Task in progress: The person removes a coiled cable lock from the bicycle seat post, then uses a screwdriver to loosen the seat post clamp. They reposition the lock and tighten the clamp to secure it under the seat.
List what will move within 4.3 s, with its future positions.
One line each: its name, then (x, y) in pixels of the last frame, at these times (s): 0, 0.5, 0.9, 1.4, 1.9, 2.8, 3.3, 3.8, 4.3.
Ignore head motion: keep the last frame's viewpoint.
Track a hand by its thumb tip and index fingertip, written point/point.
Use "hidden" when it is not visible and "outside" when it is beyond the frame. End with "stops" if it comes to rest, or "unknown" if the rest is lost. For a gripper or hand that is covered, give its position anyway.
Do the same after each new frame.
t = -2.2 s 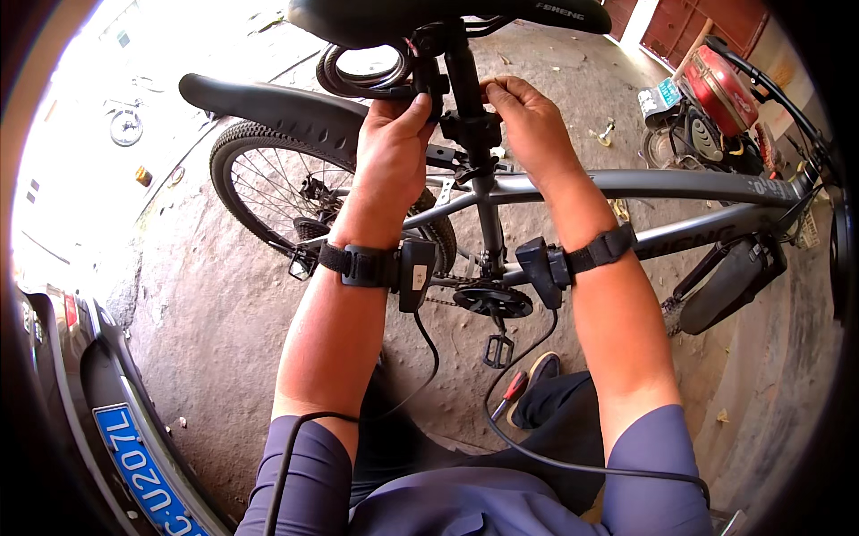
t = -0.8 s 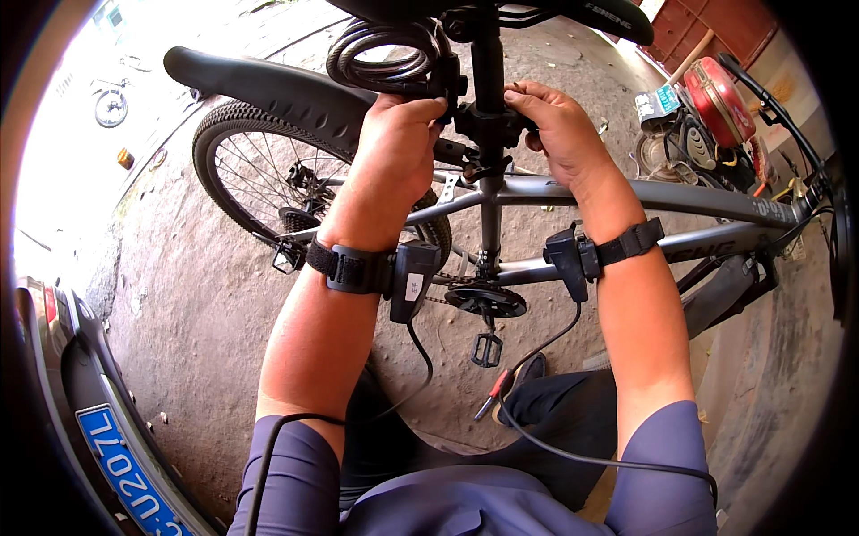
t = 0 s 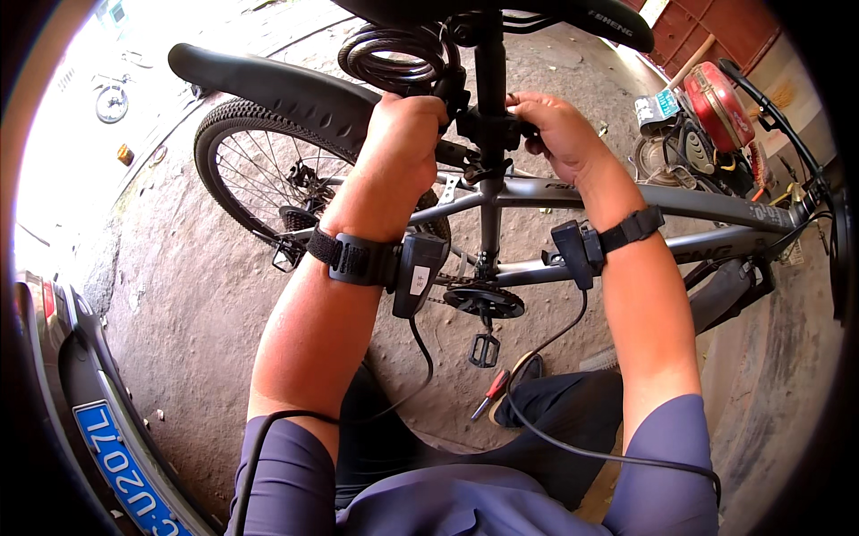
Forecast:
left hand: (448, 106)/(467, 99) (445, 102)/(456, 90) (450, 87)/(453, 84) (449, 64)/(450, 75) (451, 69)/(451, 76) (448, 77)/(452, 80) (450, 64)/(460, 77) (459, 67)/(466, 82) (458, 62)/(467, 80)
right hand: (513, 108)/(491, 107) (510, 97)/(484, 109) (474, 138)/(473, 115) (470, 138)/(470, 117) stops

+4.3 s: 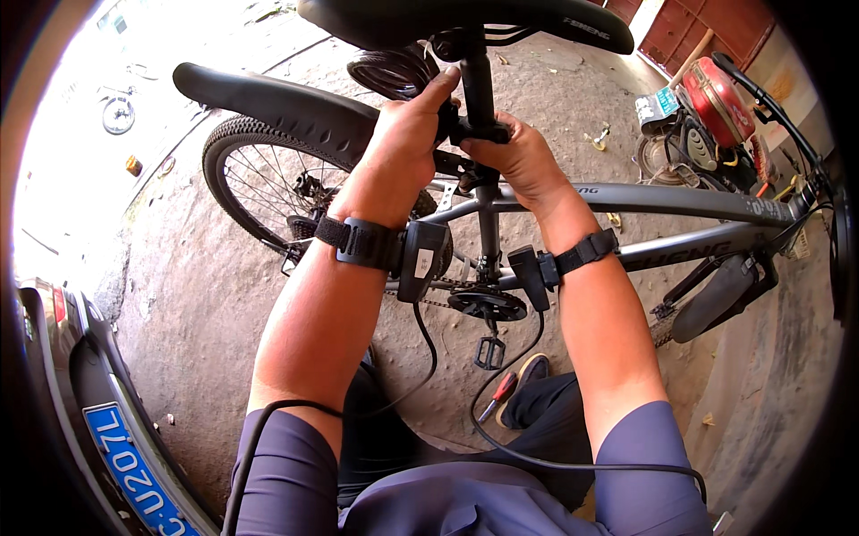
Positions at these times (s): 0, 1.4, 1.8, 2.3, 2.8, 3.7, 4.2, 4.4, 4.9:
black coiled cable lock: (395, 72) hidden hidden hidden (384, 66) (424, 79) (422, 78) (423, 83) (415, 83)
left hand: (449, 73)/(459, 90) (431, 115)/(437, 114) (459, 112)/(454, 114) (458, 105)/(445, 104) (437, 199)/(421, 186) (510, 174)/(464, 153) (522, 161)/(466, 154) stops
right hand: (461, 145)/(463, 126) (494, 174)/(489, 148) (525, 102)/(515, 96) (465, 66)/(445, 63) (424, 61)/(394, 61) (461, 95)/(440, 98) (466, 97)/(437, 102) (467, 100)/(440, 106) (454, 97)/(437, 111)

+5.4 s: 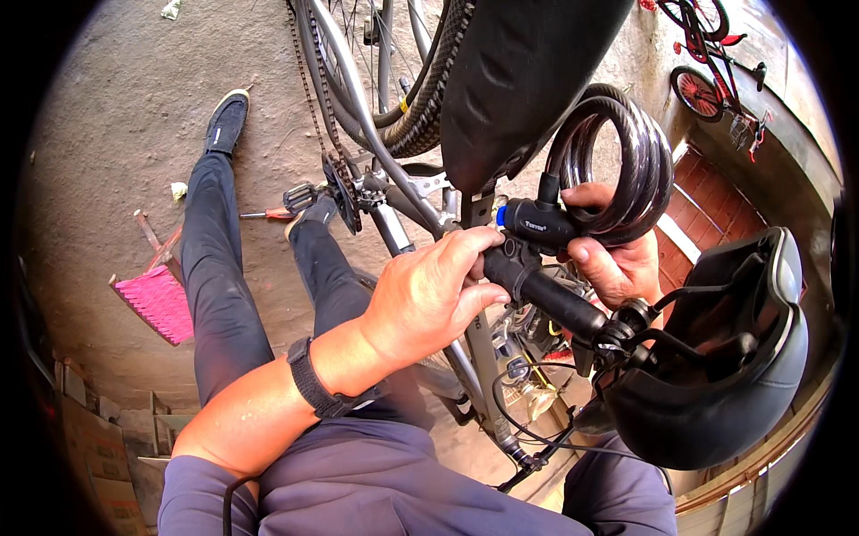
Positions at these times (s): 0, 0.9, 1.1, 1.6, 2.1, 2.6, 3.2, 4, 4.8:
black coiled cable lock: (601, 174) (604, 175) (609, 183) (535, 327) (473, 413) (364, 414) (337, 403) (313, 362) (227, 349)
left hand: (497, 297)/(496, 236) (490, 294)/(484, 242) (488, 292)/(483, 244) (377, 305)/(369, 266) (349, 387)/(332, 350) (366, 401)/(345, 388) (324, 401)/(316, 390) (310, 384)/(319, 352) (247, 350)/(240, 344)
right hand: (570, 247)/(567, 192) (583, 225)/(578, 185) (604, 216)/(589, 179) (598, 305)/(583, 285) (460, 435)/(449, 414) (357, 447)/(354, 423) (326, 453)/(316, 422) (354, 433)/(343, 419) (272, 408)/(280, 386)

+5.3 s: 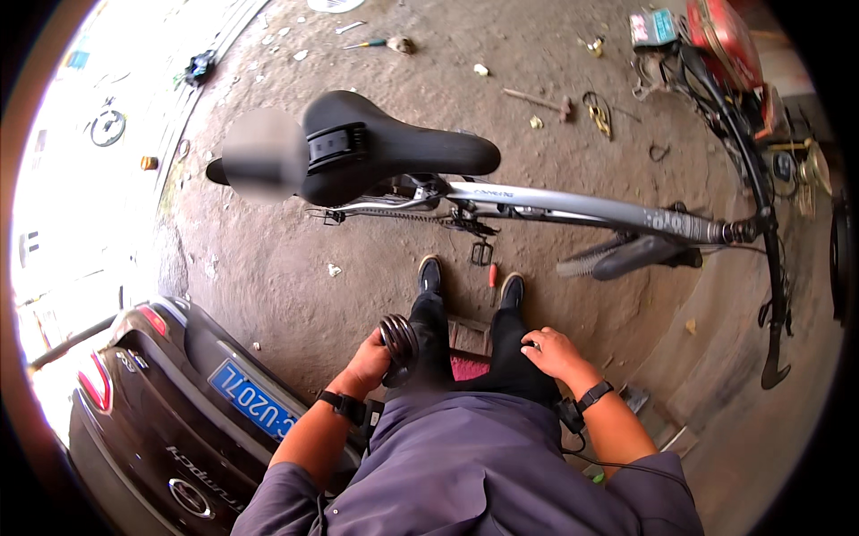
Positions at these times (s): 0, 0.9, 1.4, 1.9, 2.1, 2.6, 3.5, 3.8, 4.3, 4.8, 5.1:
black coiled cable lock: (399, 344) (441, 306) (470, 308) (511, 311) (505, 302) (473, 289) (435, 306) (388, 330) (185, 269) (162, 128) (167, 103)
black folding multi-tool: (336, 145) (336, 145) (343, 146) (322, 336) (397, 371) (439, 343) (393, 386) (316, 395) (162, 352) (99, 251) (91, 184)
wooden folding stool with pink seat: (468, 356) (468, 356) (468, 356) (468, 356) (468, 356) (442, 378) (380, 397) (293, 406) (133, 366) (75, 238) (75, 172)
left hand: (406, 339)/(411, 339) (427, 315)/(415, 284) (343, 173)/(323, 124) (335, 344)/(330, 334) (404, 372)/(407, 376) (441, 343)/(447, 349) (404, 384)/(391, 389) (329, 394)/(311, 394) (174, 352)/(161, 348) (107, 253)/(104, 250) (98, 188)/(95, 186)
right hand: (523, 351)/(525, 341) (456, 316)/(448, 301) (464, 330)/(467, 313) (512, 315)/(505, 297) (509, 301)/(505, 289) (472, 289)/(474, 277) (435, 309)/(434, 292) (385, 336)/(386, 312) (170, 279)/(190, 240) (153, 122)/(172, 111) (160, 97)/(182, 87)

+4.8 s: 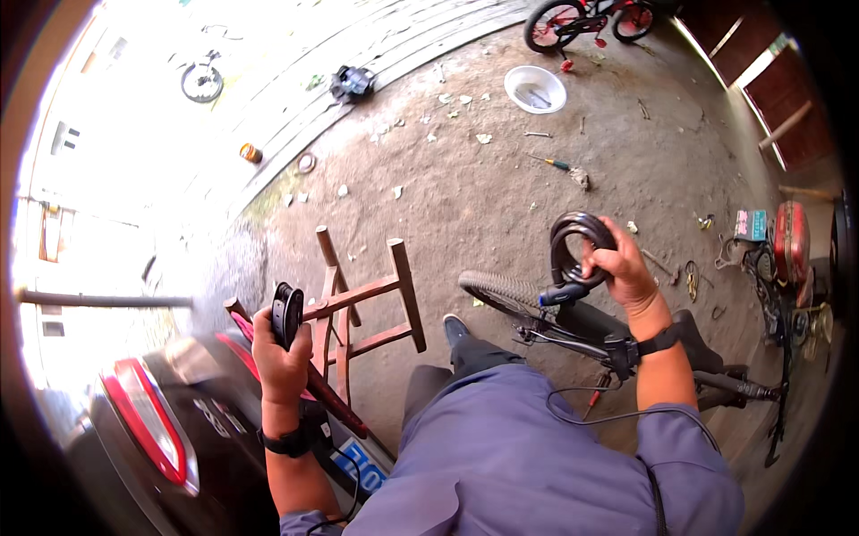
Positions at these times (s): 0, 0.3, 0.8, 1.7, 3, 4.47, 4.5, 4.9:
black coiled cable lock: (578, 253) (555, 213) (585, 243) (634, 272) (638, 291) (638, 279) (638, 279) (619, 279)
black folding multi-tool: (286, 314) (265, 198) (400, 56) (677, 121) (667, 189) (694, 326) (696, 328) (681, 350)
wooden folding stool with pink seat: (338, 328) (314, 172) (442, 53) (719, 126) (684, 202) hidden hidden (621, 227)
left hand: (303, 323)/(288, 311) (281, 196)/(270, 187) (415, 53)/(413, 42) (695, 123)/(698, 122) (672, 207)/(674, 198) (703, 319)/(696, 316) (705, 320)/(698, 318) (699, 330)/(690, 331)
right hand: (599, 254)/(583, 236) (572, 202)/(564, 194) (603, 227)/(604, 224) (660, 262)/(651, 278) (645, 283)/(634, 292) (648, 267)/(638, 280) (648, 266)/(638, 279) (627, 270)/(620, 280)

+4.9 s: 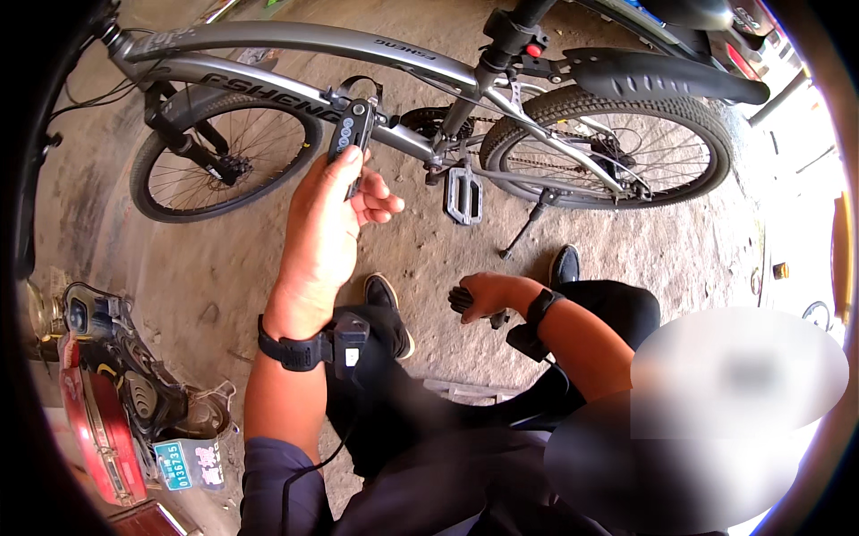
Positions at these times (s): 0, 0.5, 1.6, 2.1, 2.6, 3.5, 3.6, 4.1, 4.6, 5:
black coiled cable lock: (466, 301) (467, 294) (467, 275) stops
black folding multi-tool: (352, 141) (340, 183) (444, 199) (485, 191) (482, 189) (487, 195) (486, 196) (483, 208) stops
left hand: (344, 153)/(367, 162) (334, 183)/(358, 190) (452, 223)/(436, 184) (485, 215)/(466, 171) (471, 210)/(467, 180) (467, 216)/(467, 186) (468, 216)/(466, 188) (475, 212)/(462, 195) (474, 216)/(466, 196) (476, 221)/(467, 197)
right hand: (466, 319)/(466, 298) (461, 302)/(461, 288) (496, 208)/(472, 192) (508, 192)/(499, 189) (501, 202)/(492, 175) (502, 206)/(496, 158) (501, 207)/(493, 159) (490, 228)/(478, 177) (497, 207)/(487, 168) (504, 189)/(488, 172)

